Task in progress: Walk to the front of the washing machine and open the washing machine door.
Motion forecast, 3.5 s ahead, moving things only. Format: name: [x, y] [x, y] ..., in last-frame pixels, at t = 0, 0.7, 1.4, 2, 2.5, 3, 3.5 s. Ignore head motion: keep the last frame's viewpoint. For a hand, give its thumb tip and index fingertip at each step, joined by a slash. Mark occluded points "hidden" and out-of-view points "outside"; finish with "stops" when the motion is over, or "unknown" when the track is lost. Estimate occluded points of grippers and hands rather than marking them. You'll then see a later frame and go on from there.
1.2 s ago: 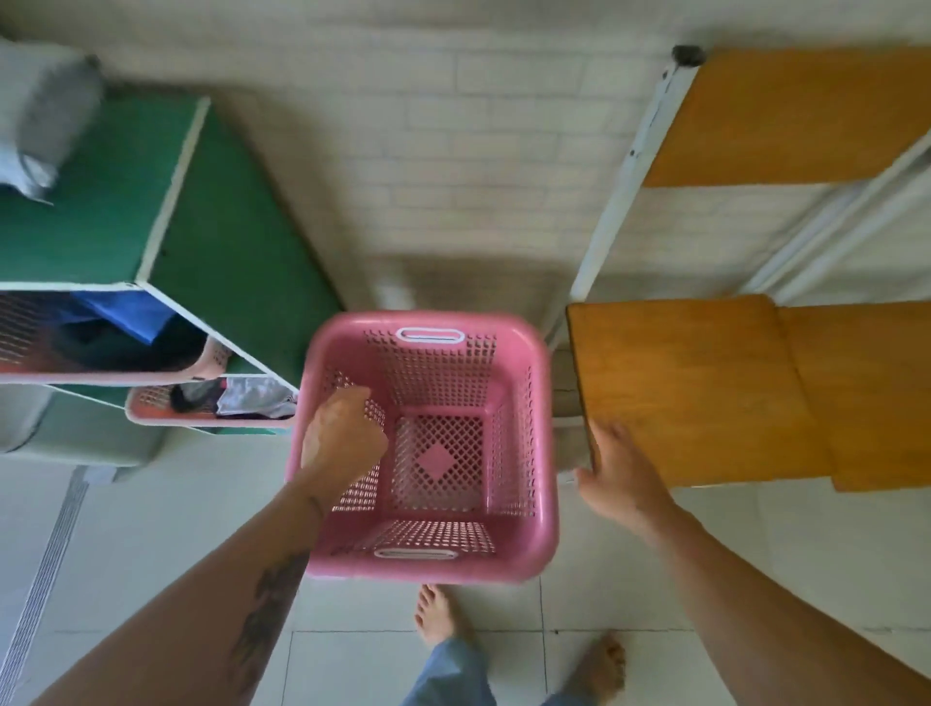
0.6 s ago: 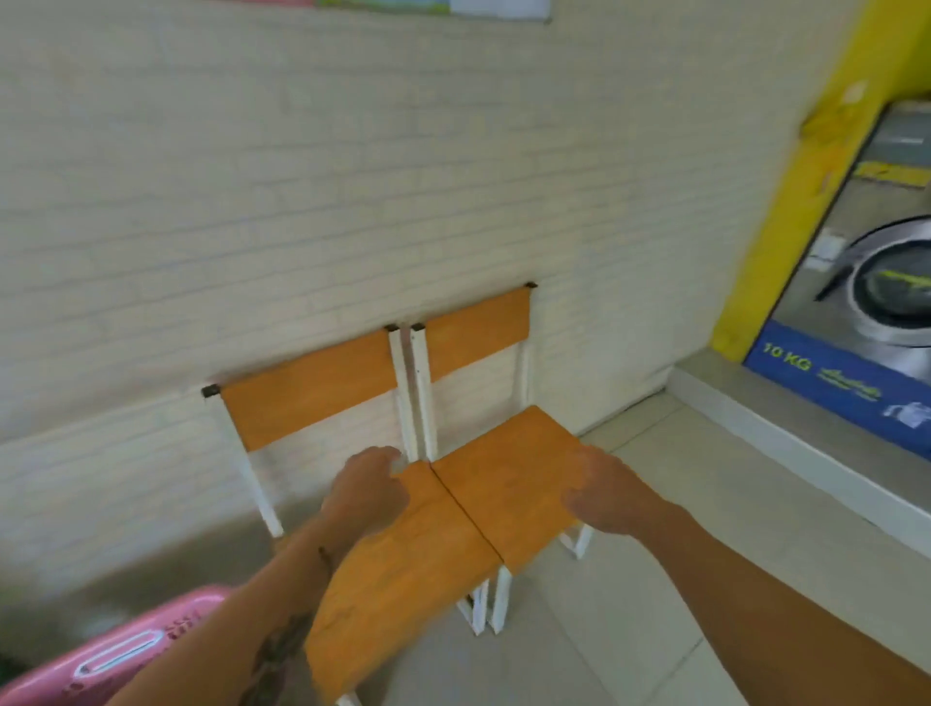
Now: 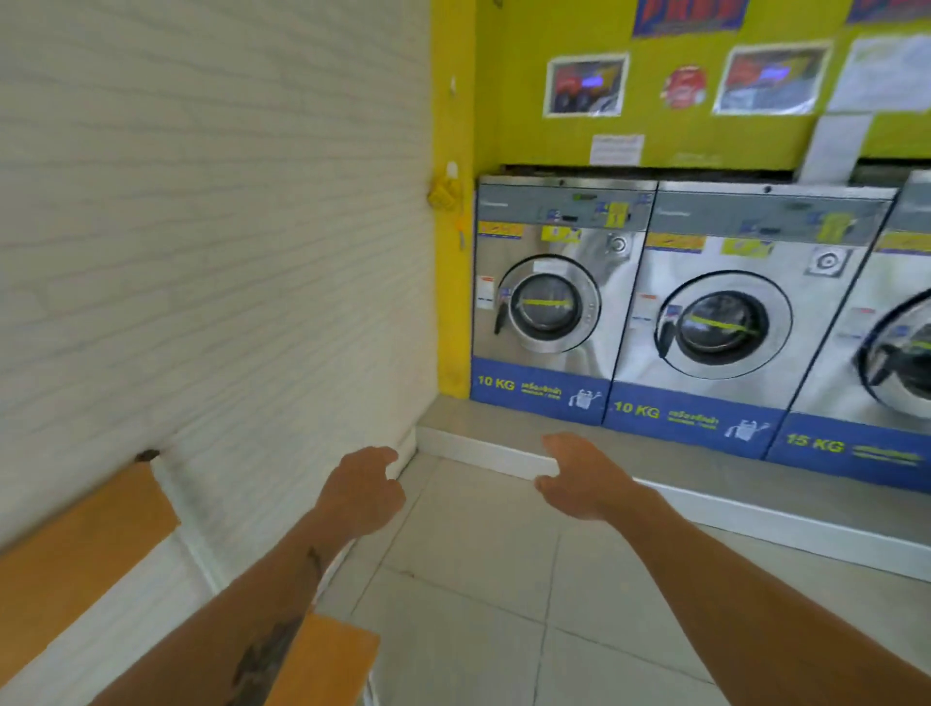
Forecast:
round steel washing machine door: [723, 325] [723, 325] [723, 325] [723, 325] [722, 323] [739, 335] [788, 357]
left hand: [391, 483]/[392, 449] [623, 329]/[622, 318] [690, 281]/[691, 271] [715, 293]/[712, 269] [709, 298]/[708, 275] [731, 297]/[737, 287] [789, 285]/[811, 279]
right hand: [539, 479]/[545, 445] [735, 340]/[746, 324] [748, 288]/[751, 281] [742, 290]/[739, 271] [743, 302]/[737, 274] [762, 300]/[757, 281] [800, 310]/[815, 290]

